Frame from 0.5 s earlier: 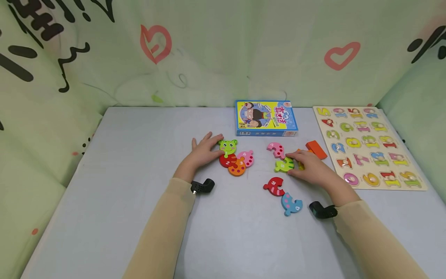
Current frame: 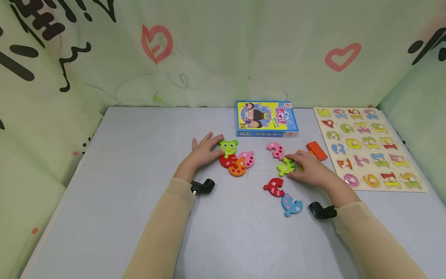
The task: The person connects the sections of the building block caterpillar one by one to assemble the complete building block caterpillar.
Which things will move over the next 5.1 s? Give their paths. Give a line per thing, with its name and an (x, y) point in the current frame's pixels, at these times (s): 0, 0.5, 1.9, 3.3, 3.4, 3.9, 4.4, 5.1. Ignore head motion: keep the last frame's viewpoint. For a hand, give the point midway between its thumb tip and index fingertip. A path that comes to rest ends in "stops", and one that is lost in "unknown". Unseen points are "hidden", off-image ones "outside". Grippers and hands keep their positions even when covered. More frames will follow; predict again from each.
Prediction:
green striped caterpillar segment: (286, 167) (286, 167) (281, 162) (255, 152) stops
right hand: (290, 165) (289, 166) (282, 161) (260, 151) (265, 148) (295, 153) (287, 151) (276, 148)

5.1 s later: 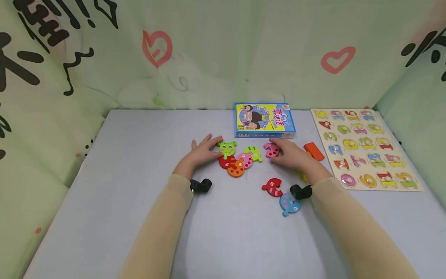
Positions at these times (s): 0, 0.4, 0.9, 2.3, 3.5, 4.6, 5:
pink spotted caterpillar segment: (272, 150) (272, 151) (271, 152) (273, 158) (267, 160) (261, 159) (261, 160)
right hand: (274, 149) (274, 151) (275, 151) (276, 157) (269, 159) stops

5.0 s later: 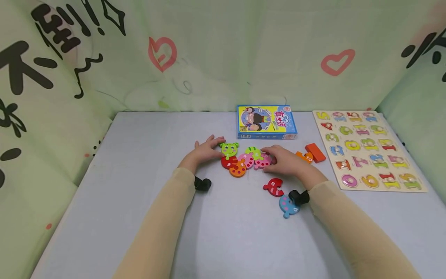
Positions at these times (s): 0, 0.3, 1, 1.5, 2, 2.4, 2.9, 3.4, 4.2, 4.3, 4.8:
right hand: (267, 160) (275, 156) (306, 163) (310, 168) (309, 171) (308, 173) (305, 176) (305, 175) (305, 174) (303, 171) (278, 162)

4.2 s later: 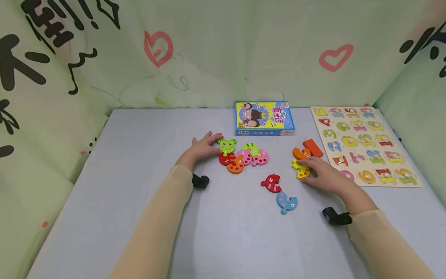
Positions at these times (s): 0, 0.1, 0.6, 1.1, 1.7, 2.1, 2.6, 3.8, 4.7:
pink spotted caterpillar segment: (261, 158) (261, 158) (261, 158) (260, 159) (260, 158) (260, 158) (260, 159) (260, 158) (275, 160)
right hand: (302, 170) (300, 167) (276, 158) (270, 157) (269, 156) (270, 157) (272, 158) (267, 158) (279, 160)

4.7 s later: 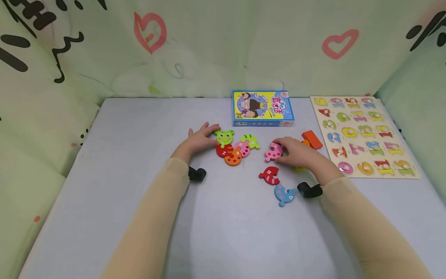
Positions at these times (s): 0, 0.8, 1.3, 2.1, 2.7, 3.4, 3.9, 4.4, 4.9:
pink spotted caterpillar segment: (274, 152) (282, 162) stops
blue caterpillar segment: (284, 195) (284, 195) (284, 193) (288, 190) (289, 187) (265, 148) (262, 148) stops
right hand: (278, 151) (288, 171) (287, 193) (287, 189) (289, 185) (267, 147) (264, 147) (265, 148) (290, 135)

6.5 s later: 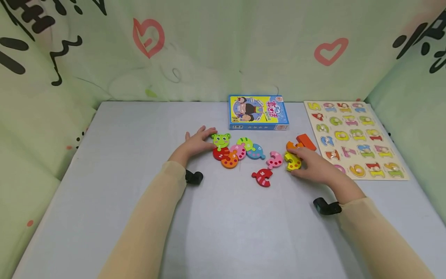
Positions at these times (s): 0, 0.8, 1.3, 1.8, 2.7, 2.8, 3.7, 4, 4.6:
pink spotted caterpillar segment: (275, 160) (275, 160) (275, 160) (275, 160) (275, 160) (275, 160) (275, 160) (275, 160) (284, 164)
yellow spotted caterpillar segment: (293, 161) (272, 156) (277, 159) (270, 156) (267, 156) stops
right hand: (293, 161) (272, 155) (275, 157) (269, 157) (266, 157) (266, 157) (268, 156) (285, 154) (287, 162)

